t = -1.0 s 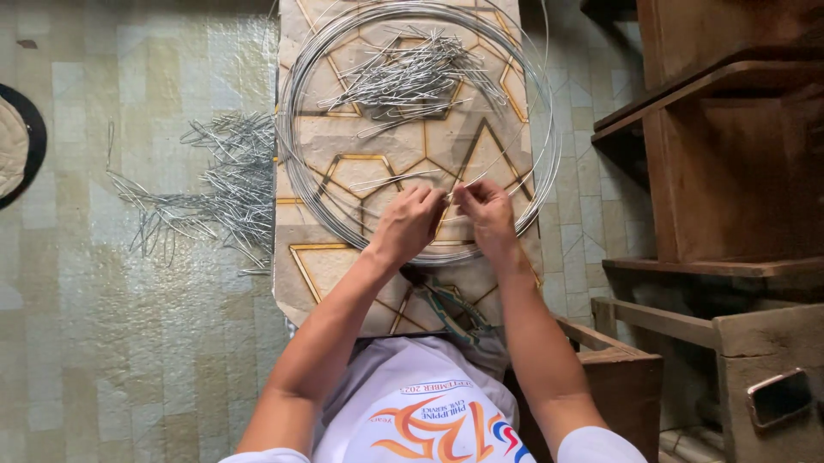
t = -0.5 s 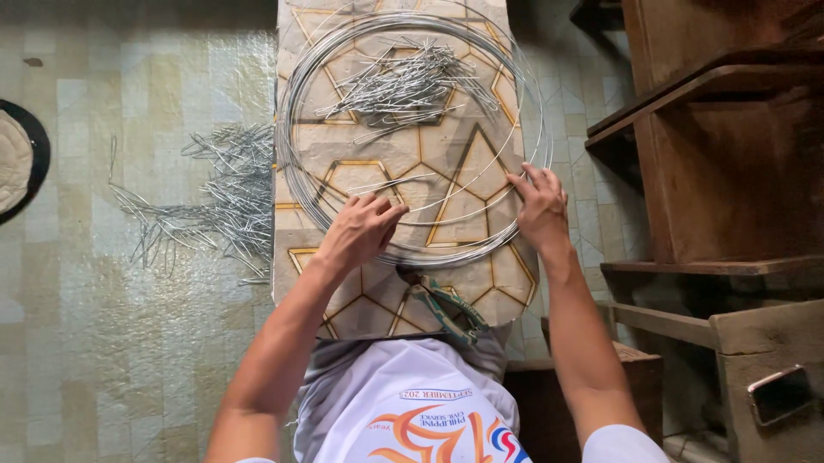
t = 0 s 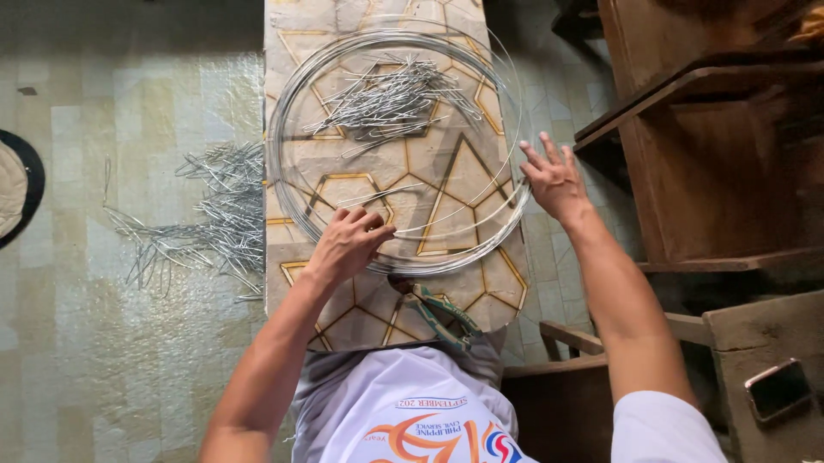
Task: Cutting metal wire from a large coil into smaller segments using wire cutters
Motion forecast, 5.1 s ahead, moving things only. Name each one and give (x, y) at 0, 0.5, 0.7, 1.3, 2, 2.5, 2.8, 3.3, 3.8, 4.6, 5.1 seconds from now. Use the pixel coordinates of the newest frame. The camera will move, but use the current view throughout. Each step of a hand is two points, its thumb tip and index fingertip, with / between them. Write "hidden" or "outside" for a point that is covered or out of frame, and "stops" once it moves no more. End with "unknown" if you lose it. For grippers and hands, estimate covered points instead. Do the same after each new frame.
large coil of silver wire: (399, 150) (394, 146) (395, 143) (421, 135) (417, 140) (414, 139) stops
green-handled wire cutters: (434, 310) (434, 310) (434, 310) (434, 310) (434, 310) (434, 310) (434, 308) (451, 273) (448, 260) (449, 257) (454, 262)
left hand: (388, 235)/(392, 233) (383, 199)/(394, 193) (387, 200)/(395, 196) (398, 206)/(401, 201) (416, 213)/(411, 216) (411, 214)/(408, 212) stops
right hand: (529, 178)/(519, 164) (497, 219)/(499, 217) (457, 249)/(469, 241) (424, 254)/(428, 251) (428, 219)/(431, 213) (422, 288)/(435, 271) (436, 344)/(444, 318) (456, 288)/(452, 290) (454, 277)/(452, 280) (452, 274)/(451, 274) (455, 281)/(451, 261)

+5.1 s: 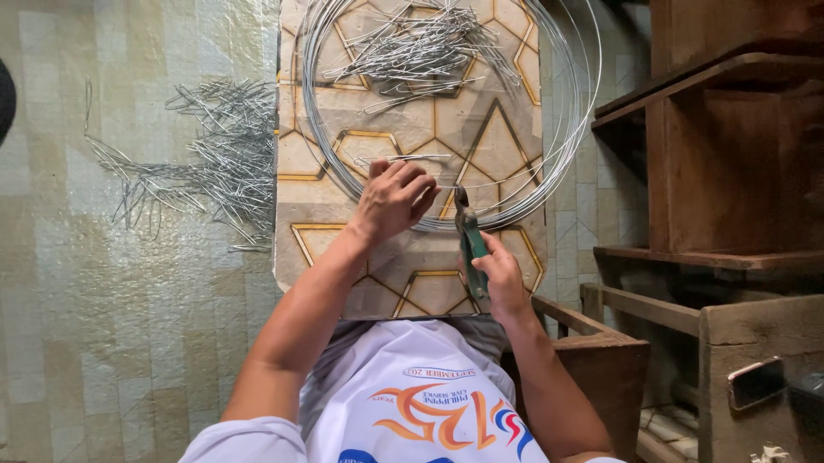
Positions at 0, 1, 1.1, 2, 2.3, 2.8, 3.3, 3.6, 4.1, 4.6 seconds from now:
green-handled wire cutters: (471, 239) (491, 250) (492, 252) (486, 247) (487, 244) (488, 246) (486, 244) stops
left hand: (434, 184)/(432, 187) (468, 216)/(474, 198) (474, 216)/(491, 197) (457, 214)/(497, 203) stops
right hand: (471, 261)/(468, 239) (472, 281)/(488, 273) (472, 280)/(488, 272) (480, 266)/(489, 273) (472, 267)/(487, 280) (470, 269)/(494, 273) (475, 267)/(501, 279) (478, 267)/(498, 279) (475, 271)/(495, 275) (475, 265)/(498, 276)

